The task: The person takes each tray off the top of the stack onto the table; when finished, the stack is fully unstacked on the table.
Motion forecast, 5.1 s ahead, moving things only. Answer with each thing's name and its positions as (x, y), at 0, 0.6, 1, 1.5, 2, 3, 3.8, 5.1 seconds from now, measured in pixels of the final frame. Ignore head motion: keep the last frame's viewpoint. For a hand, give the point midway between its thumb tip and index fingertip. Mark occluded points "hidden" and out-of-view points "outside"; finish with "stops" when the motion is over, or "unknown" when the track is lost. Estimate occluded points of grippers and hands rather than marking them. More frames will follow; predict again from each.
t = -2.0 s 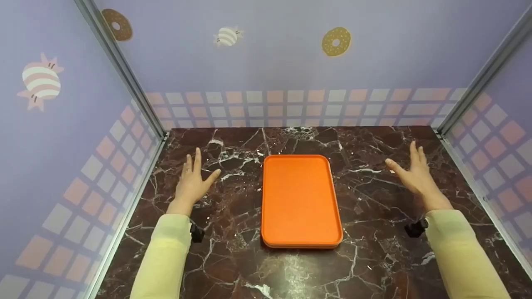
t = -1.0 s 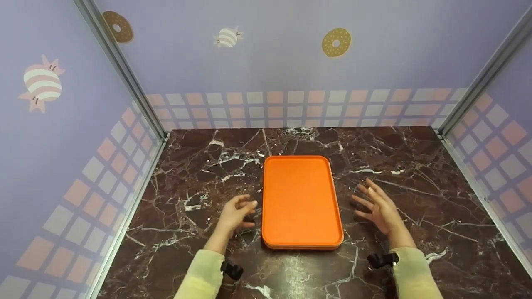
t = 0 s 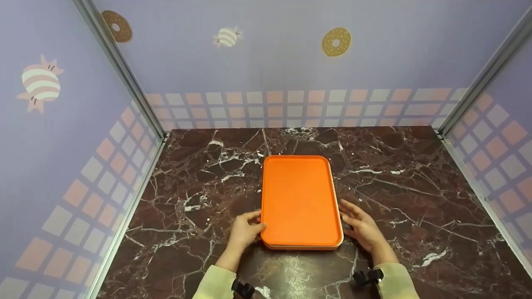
red-orange plastic tray: (299, 199) (294, 197) (293, 197) (288, 198) (285, 199) (228, 185) (187, 191) (175, 190)
left hand: (261, 215) (257, 208) (254, 213) (246, 214) (244, 214) (188, 212) (148, 215) (130, 217)

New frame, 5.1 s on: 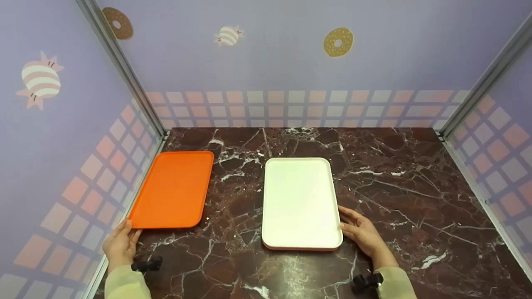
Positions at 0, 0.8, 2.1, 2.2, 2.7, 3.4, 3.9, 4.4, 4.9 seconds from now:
left hand: (129, 215) (127, 217) (130, 205) (139, 202) (187, 192) (246, 207) (259, 215) (262, 218) (267, 214)

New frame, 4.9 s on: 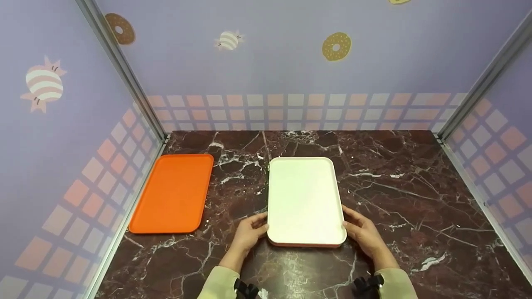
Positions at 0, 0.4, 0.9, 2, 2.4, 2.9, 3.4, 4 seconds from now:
white plastic tray: (305, 199) (307, 197) (308, 196) (302, 197) (300, 197) (296, 196) (282, 191) (254, 189)
left hand: (266, 216) (269, 213) (271, 212) (263, 208) (261, 208) (257, 209) (242, 207) (215, 206)

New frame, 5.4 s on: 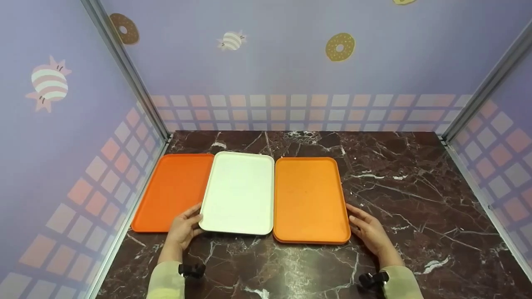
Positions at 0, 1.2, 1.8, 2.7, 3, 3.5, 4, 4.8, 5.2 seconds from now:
left hand: (201, 205) (204, 206) (205, 205) (250, 203) (270, 215) (277, 221) stops

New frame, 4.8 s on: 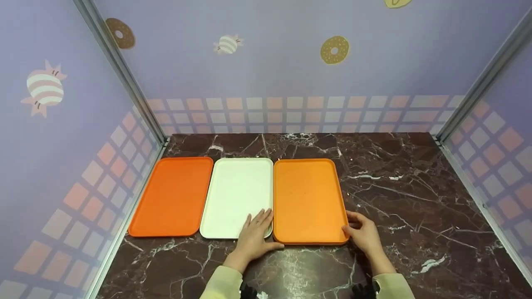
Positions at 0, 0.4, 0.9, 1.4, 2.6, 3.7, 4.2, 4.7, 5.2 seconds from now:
light orange plastic tray: (308, 200) (309, 200) (311, 198) (314, 198) (315, 196) (334, 194) (351, 193) (370, 193) (381, 196)
right hand: (341, 216) (341, 215) (345, 213) (349, 213) (352, 213) (371, 212) (390, 213) (412, 214) (423, 216)

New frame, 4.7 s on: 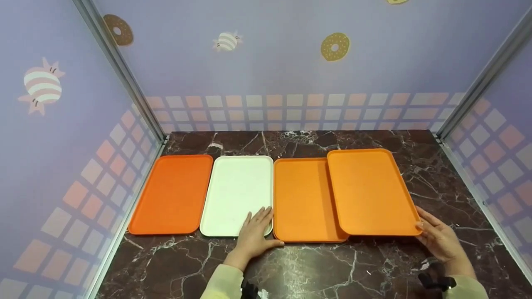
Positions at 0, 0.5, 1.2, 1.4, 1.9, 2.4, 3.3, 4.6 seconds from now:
light orange plastic tray: (371, 191) (381, 194) (378, 196) stops
right hand: (413, 212) (423, 213) (418, 214) (416, 214) (412, 215) (414, 214) (419, 204) (358, 204)

